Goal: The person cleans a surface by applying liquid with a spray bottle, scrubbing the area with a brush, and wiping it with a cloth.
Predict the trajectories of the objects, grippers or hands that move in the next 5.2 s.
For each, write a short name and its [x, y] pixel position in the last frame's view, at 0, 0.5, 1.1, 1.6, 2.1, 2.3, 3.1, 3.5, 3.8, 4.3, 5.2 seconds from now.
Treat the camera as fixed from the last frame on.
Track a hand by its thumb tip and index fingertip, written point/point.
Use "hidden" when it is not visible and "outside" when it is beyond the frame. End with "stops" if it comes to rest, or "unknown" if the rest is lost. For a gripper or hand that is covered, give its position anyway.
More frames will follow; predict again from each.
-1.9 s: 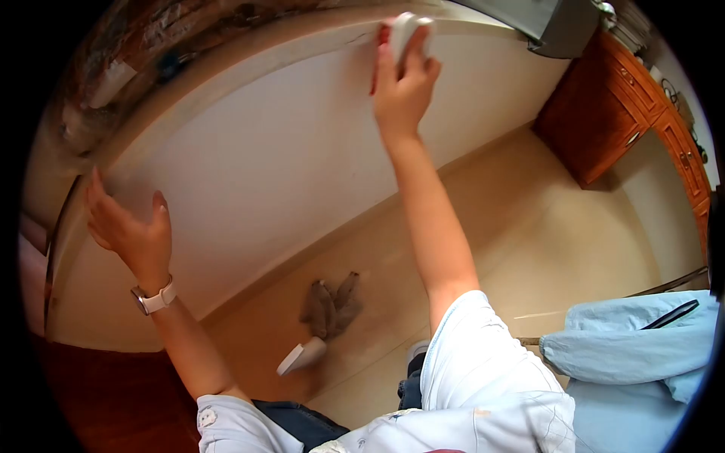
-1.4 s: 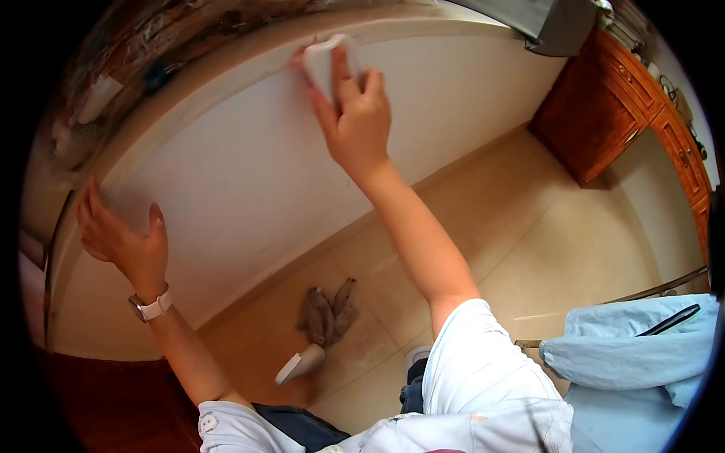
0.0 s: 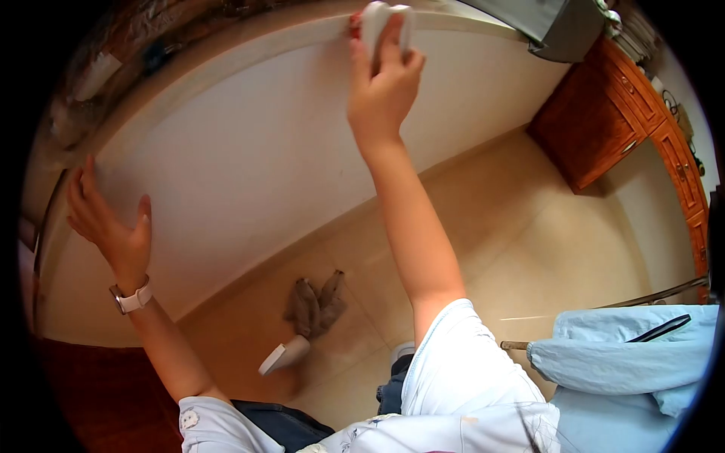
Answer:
white scrub brush with red bristles: [381, 36] [351, 41] [326, 57] [374, 35] [395, 35] [345, 44] [368, 45] [336, 45] [335, 47] [377, 45] [375, 52]
left hand: [143, 191]/[91, 154] [134, 188]/[97, 151] [132, 189]/[98, 154] [134, 184]/[93, 151] [127, 203]/[95, 154] [124, 203]/[93, 151] [218, 201]/[195, 135] [234, 202]/[223, 176] [235, 206]/[228, 182] [239, 208]/[229, 182] unknown
right hand: [354, 45]/[399, 17] [328, 57]/[367, 22] [311, 83]/[340, 38] [361, 49]/[399, 24] [370, 40]/[420, 14] [318, 71]/[365, 18] [338, 65]/[394, 24] [309, 76]/[354, 17] [314, 73]/[365, 17] [353, 45]/[409, 18] [346, 62]/[407, 26]

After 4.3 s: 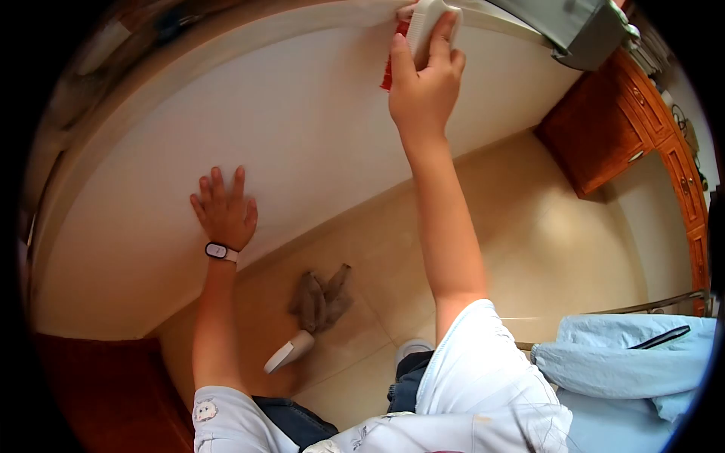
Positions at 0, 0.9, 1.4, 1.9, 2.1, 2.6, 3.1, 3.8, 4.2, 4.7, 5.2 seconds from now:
white scrub brush with red bristles: [420, 37] [421, 44] [402, 26] [395, 38] [376, 39] [415, 29] [367, 44] [376, 47] [381, 51] [480, 108] [538, 100]
gray-brown cleaning cloth: [319, 299] [319, 299] [319, 299] [319, 299] [319, 299] [319, 299] [319, 299] [319, 299] [319, 299] [321, 295] [311, 103]
right hand: [397, 34]/[454, 14] [389, 50]/[454, 22] [371, 42]/[427, 10] [347, 60]/[403, 14] [340, 61]/[394, 23] [383, 41]/[437, 10] [344, 62]/[404, 23] [347, 69]/[395, 26] [363, 63]/[401, 29] [543, 68]/[537, 60] [569, 96]/[572, 86]

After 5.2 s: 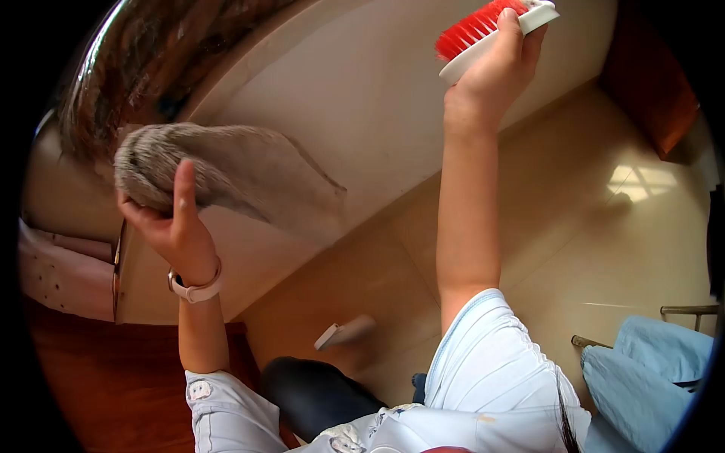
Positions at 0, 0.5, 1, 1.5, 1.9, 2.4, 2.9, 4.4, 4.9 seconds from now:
white scrub brush with red bristles: [494, 37] [508, 53] [469, 54] [488, 54] [490, 58] [497, 58] [530, 51] [363, 73] [240, 135]
gray-brown cleaning cloth: [221, 172] [251, 141] [279, 115] [307, 96] [347, 66] [410, 40] [411, 157] [281, 323] [281, 342]
left hand: [183, 154]/[148, 143] [218, 147]/[202, 79] [231, 113]/[211, 68] [256, 88]/[245, 35] [289, 54]/[289, 2] [351, 17]/outside [378, 165]/[392, 156] [274, 315]/[275, 306] [270, 317]/[270, 309]
right hand: [521, 13]/outside [526, 34]/[532, 24] [489, 27]/[496, 14] [525, 29]/[523, 20] [509, 44]/[508, 33] [526, 49]/[531, 42] [558, 42]/[553, 27] [364, 54]/[370, 49] [225, 150]/[252, 86]

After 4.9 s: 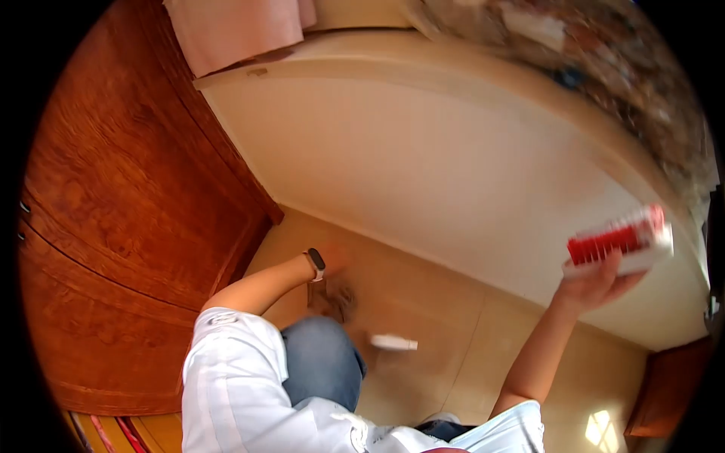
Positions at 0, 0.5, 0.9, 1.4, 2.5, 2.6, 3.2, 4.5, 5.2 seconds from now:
white scrub brush with red bristles: [617, 245] [662, 277] [656, 291] [648, 308] [356, 279] [357, 283] [342, 281] [335, 289] [314, 291]
white spray bottle: [393, 343] [393, 343] [393, 343] [393, 343] [294, 285] [298, 289] [298, 292] [281, 266] [295, 232]
left hand: [343, 265]/[349, 258] [259, 37]/[255, 43] [213, 47]/[212, 62] [336, 192]/[323, 182] [300, 280]/[309, 269] [303, 279]/[313, 272] [305, 278]/[311, 272] [273, 274]/[258, 252] [119, 341]/[117, 313]
right hand: [614, 249]/[652, 243] [676, 303]/[679, 266] [673, 319]/[682, 278] [678, 325]/[666, 290] [366, 257]/[341, 264] [365, 260]/[340, 266] [349, 260]/[324, 265] [345, 269]/[325, 268] [330, 270]/[311, 270]

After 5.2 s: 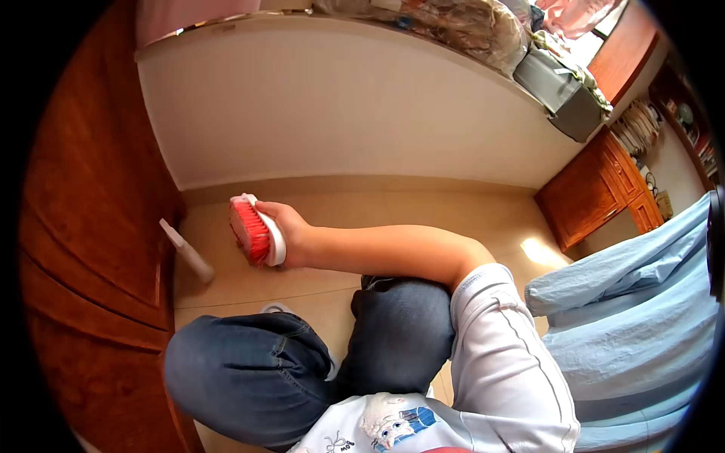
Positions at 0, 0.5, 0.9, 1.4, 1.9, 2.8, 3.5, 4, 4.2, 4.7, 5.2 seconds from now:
white scrub brush with red bristles: [256, 230] [252, 195] [261, 182] [267, 171] [267, 161] [277, 73] [271, 27] [202, 22] [229, 19] [206, 25] [212, 56]
left hand: [97, 268]/[106, 183] [234, 347]/[220, 276] [275, 352]/[259, 281] unknown
right hand: [262, 199]/[245, 211] [251, 158]/[234, 172] [262, 159]/[251, 171] [270, 145]/[254, 154] [273, 137]/[256, 142] [275, 80]/[285, 48] [274, 47]/[265, 18] [222, 30]/[194, 24] [240, 28]/[214, 23] [214, 38]/[196, 30] [224, 71]/[212, 49]

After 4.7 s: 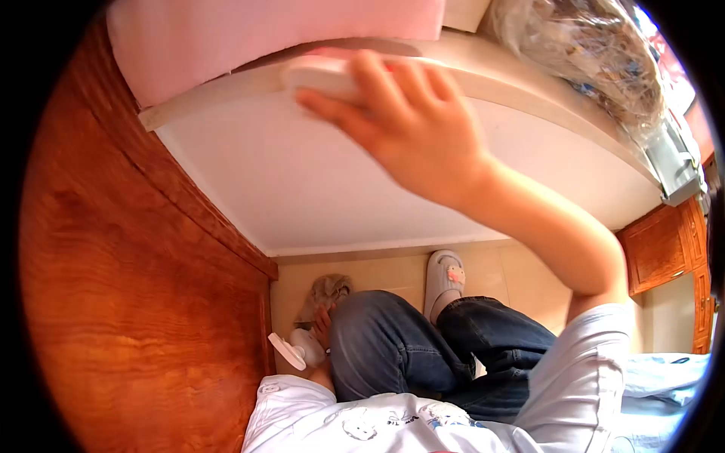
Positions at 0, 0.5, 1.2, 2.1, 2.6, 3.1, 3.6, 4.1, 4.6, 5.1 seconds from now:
white scrub brush with red bristles: [338, 77] [377, 180] [373, 63] [439, 74] [312, 122] [428, 97] [364, 101] [380, 113] [364, 112] [319, 95]
left hand: [343, 314]/[333, 304] [342, 247]/[350, 205] [414, 60]/[342, 28] [457, 80]/[433, 34] [363, 98]/[294, 81] [462, 81]/[407, 38] [404, 44]/[319, 37] [415, 68]/[334, 48] [410, 56]/[335, 25] [359, 77]/[263, 58]
right hand: [361, 116]/[312, 88] [398, 207]/[382, 170] [483, 92]/[517, 84] [495, 96]/[529, 90] [496, 95]/[528, 91] [493, 92]/[527, 89] [500, 101]/[521, 91] [520, 105]/[534, 96] [526, 122]/[542, 105] [523, 115]/[543, 107]

